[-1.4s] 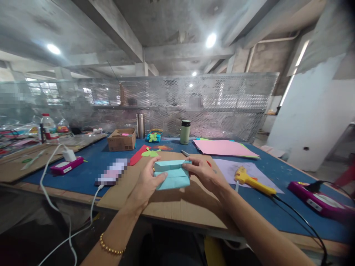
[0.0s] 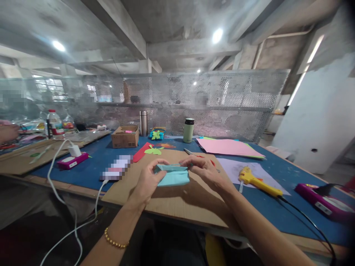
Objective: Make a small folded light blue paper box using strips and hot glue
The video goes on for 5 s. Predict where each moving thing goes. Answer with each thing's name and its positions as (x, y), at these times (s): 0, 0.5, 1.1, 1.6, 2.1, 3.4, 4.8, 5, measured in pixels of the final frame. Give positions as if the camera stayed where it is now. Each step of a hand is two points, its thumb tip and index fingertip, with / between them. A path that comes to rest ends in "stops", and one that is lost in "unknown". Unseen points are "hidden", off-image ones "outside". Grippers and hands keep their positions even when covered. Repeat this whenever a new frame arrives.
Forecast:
folded light blue paper: (173, 176) (174, 176) (176, 176) (178, 172) (180, 173) (178, 176) stops
left hand: (168, 172)/(168, 165) (166, 170)/(167, 167) (171, 173)/(167, 156) (170, 175)/(161, 165) (170, 178)/(167, 170) (165, 180)/(168, 179) stops
right hand: (190, 170)/(182, 169) (188, 167)/(182, 167) (185, 166)/(180, 163) (187, 163)/(182, 163) (188, 163)/(182, 162) (184, 172)/(180, 171) (184, 160)/(184, 163) (181, 165)/(179, 164)

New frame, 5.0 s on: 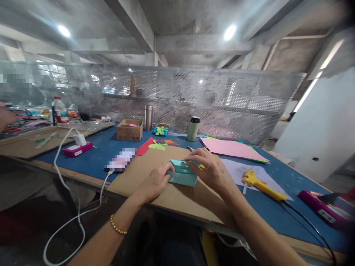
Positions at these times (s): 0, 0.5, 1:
right hand: (188, 162)/(186, 162) (186, 165)/(180, 164) (185, 169)/(179, 169)

